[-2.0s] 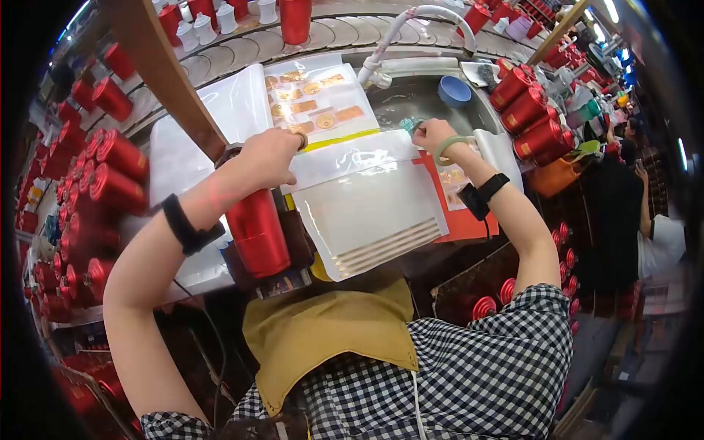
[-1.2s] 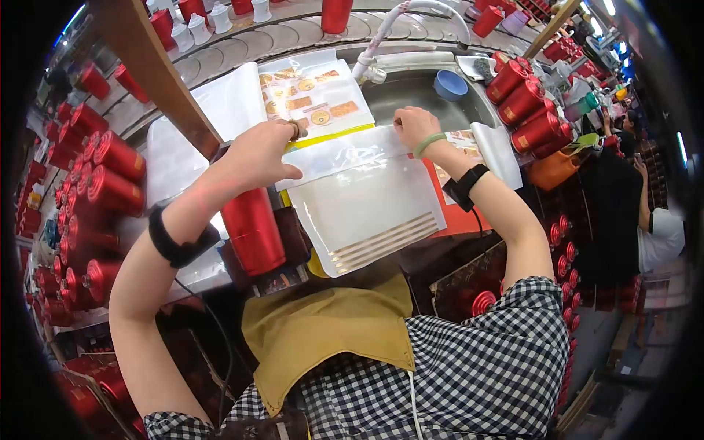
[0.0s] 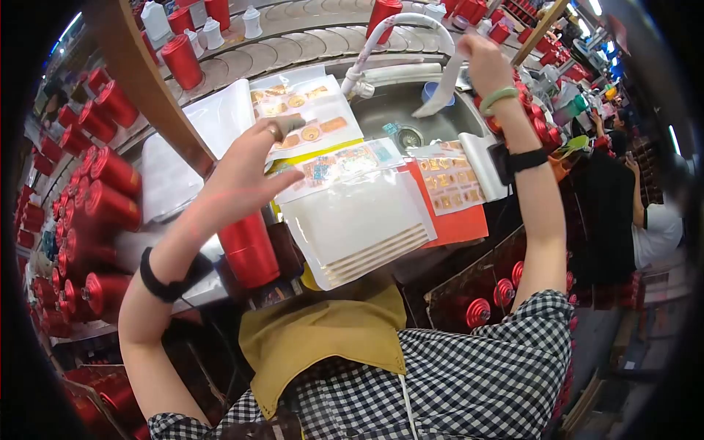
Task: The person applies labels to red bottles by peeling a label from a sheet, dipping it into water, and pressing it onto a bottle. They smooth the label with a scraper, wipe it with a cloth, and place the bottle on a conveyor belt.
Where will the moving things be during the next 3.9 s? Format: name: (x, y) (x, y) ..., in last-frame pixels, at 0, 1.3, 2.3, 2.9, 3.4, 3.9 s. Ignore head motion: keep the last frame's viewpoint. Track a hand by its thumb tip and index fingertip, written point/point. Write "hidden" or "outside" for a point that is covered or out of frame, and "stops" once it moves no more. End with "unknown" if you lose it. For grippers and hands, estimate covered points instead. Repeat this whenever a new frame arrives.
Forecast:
white cover paper strip: (444, 87) (524, 180) hidden hidden hidden hidden
small orange decal: hidden hidden hidden (345, 121) (418, 119) (410, 112)
left hand: (292, 174)/(293, 130) (234, 252)/(211, 217) (245, 253)/(214, 219) stops
right hand: (467, 47)/(461, 45) (613, 137)/(608, 135) (408, 155)/(409, 148) (340, 122)/(341, 116) (419, 147)/(423, 139) (419, 158)/(420, 142)

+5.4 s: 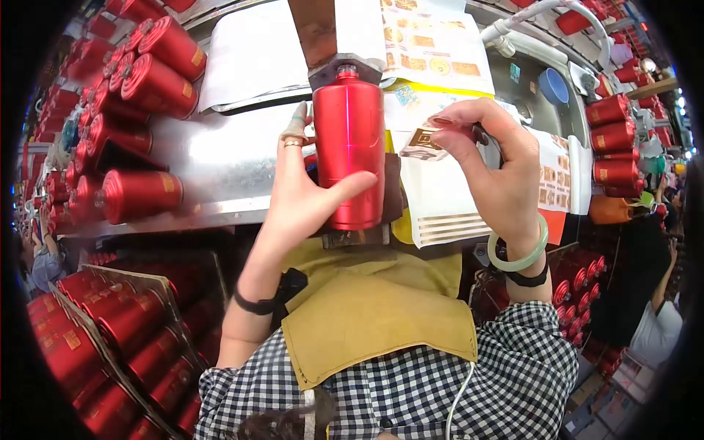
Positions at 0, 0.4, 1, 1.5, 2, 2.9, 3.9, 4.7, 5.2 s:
gold character label: (425, 143) (388, 142) (357, 130) (353, 135) (351, 138) (351, 138) (353, 132) (356, 128) (356, 127)
black smartphone: (119, 161) (119, 161) (119, 161) (133, 153) (76, 158) (118, 63) (106, 70) stops
dark scraper: (480, 134) (453, 141) (405, 106) (398, 103) (394, 104) (396, 107) (399, 104) stops
left hand: (352, 168)/(303, 107) (358, 154)/(332, 101) (364, 161)/(308, 96) (103, 161)/(92, 157) (47, 164)/(42, 163) (109, 33)/(102, 37) (364, 158)/(327, 98) stops
right hand: (439, 135)/(438, 118) (402, 145)/(403, 118) (368, 106)/(369, 99) (361, 102)/(364, 101) (356, 105)/(361, 102) (360, 105)/(366, 99) (360, 101)/(368, 97) stops

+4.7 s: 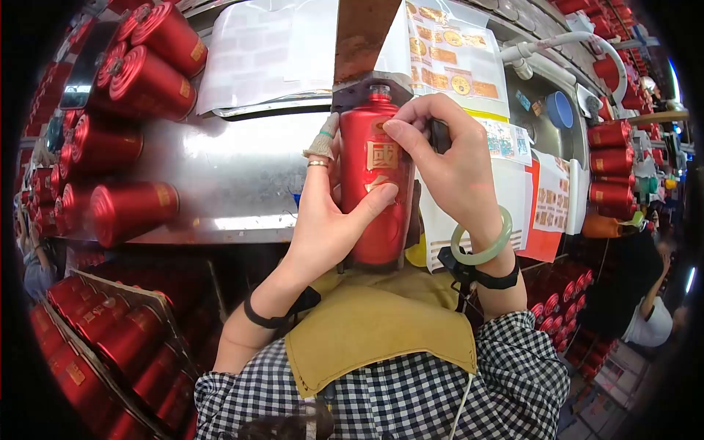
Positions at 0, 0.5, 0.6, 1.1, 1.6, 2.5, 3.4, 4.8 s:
dark scraper: (439, 135) (438, 136) (438, 135) (438, 136) (446, 159) (440, 159) (438, 156) (455, 166)
left hand: (389, 188)/(345, 117) (388, 189)/(343, 118) (394, 190)/(341, 119) (395, 192)/(342, 118) (371, 149)/(342, 103) (373, 148)/(347, 105) (385, 160)/(346, 107) (389, 159)/(355, 107)
right hand: (393, 128)/(399, 121) (392, 129)/(398, 123) (391, 129)/(397, 122) (392, 130)/(400, 123) (407, 134)/(414, 109) (391, 152)/(405, 113) (405, 142)/(407, 111) (461, 153)/(461, 136)

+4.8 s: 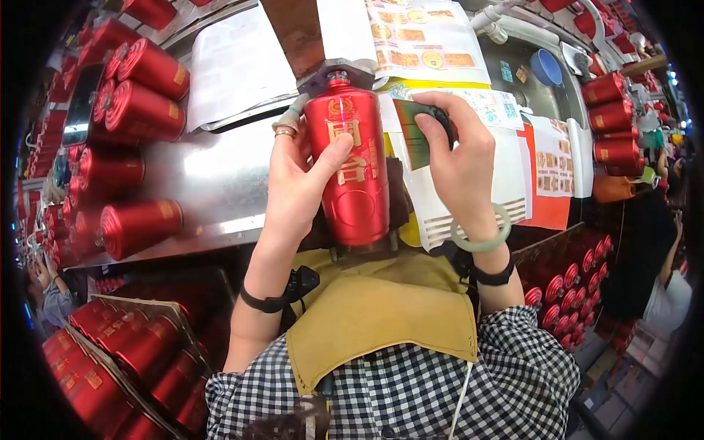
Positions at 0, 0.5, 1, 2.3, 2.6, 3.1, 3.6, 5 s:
dark scraper: (422, 132) (424, 119) (331, 251) (353, 260) (435, 198) (522, 113) (478, 204) (422, 237)
thin gold strip decal: hidden hidden hidden hidden hidden hidden (478, 235) (369, 239)
left hand: (349, 135)/(317, 96) (355, 166)/(319, 112) (280, 140)/(316, 118) (352, 214)/(355, 127) (377, 231)/(371, 153) (370, 263)/(362, 173) (359, 255)/(311, 146) (367, 247)/(323, 179)
right hand: (426, 119)/(422, 102) (427, 112)/(421, 82) (364, 230)/(349, 227) (371, 247)/(356, 247) (432, 207)/(432, 182) (507, 103)/(506, 105) (461, 213)/(480, 207) (388, 237)/(395, 231)

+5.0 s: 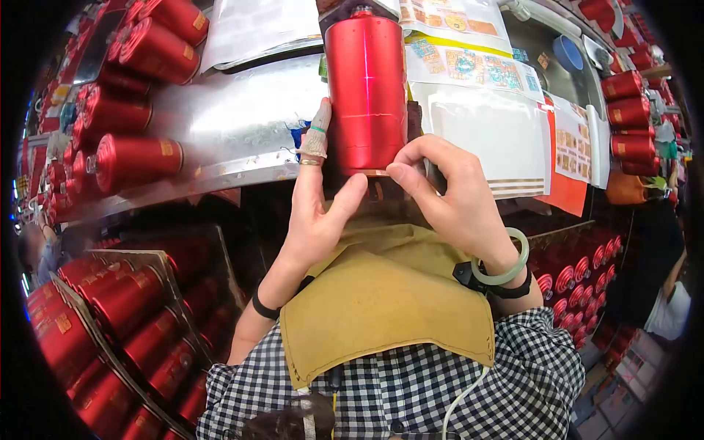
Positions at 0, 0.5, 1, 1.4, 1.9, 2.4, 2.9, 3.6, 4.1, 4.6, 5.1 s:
gold character label: hidden hidden hidden (394, 66) (386, 64) (357, 64) (333, 67) (333, 83) hidden hidden hidden
dark scraper: (435, 176) (436, 176) (437, 174) (444, 174) stops
thin gold strip decal: (374, 173) (373, 173) (379, 173) (379, 173) (381, 173) (380, 173) (379, 174) (385, 172) stops
left hand: (371, 181)/(329, 103) (353, 170)/(322, 107) (362, 180)/(365, 172) (363, 169)/(355, 167) (354, 171)/(354, 156) (348, 170)/(344, 153) (345, 170)/(330, 152) (369, 167)/(368, 161) (371, 166)/(375, 144) (369, 165)/(371, 157) (369, 168)/(362, 143)
right hand: (396, 171)/(404, 168) (399, 170)/(408, 166) (399, 168)/(407, 167) (406, 169)/(414, 167) stops

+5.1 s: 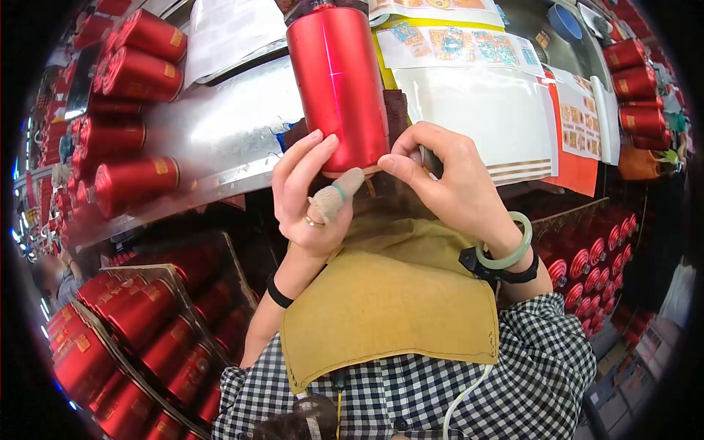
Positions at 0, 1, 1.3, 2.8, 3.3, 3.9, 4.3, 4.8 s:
dark scraper: (431, 162) (438, 162) (433, 163) (418, 168) (428, 169) (429, 168) (433, 161) (406, 167)
left hand: (352, 167)/(335, 143) (357, 171)/(331, 145) (375, 172)/(332, 140) (348, 168)/(356, 171) (350, 168)/(363, 168) (378, 174)/(359, 160) (370, 167)/(372, 161) (361, 178)/(344, 150)
right hand: (386, 163)/(400, 161) (394, 160)/(406, 159) (394, 163)/(403, 156) (393, 162)/(399, 154) (406, 157)/(408, 154) (407, 156)/(412, 155) (423, 153)/(422, 139) (429, 167)/(419, 160)

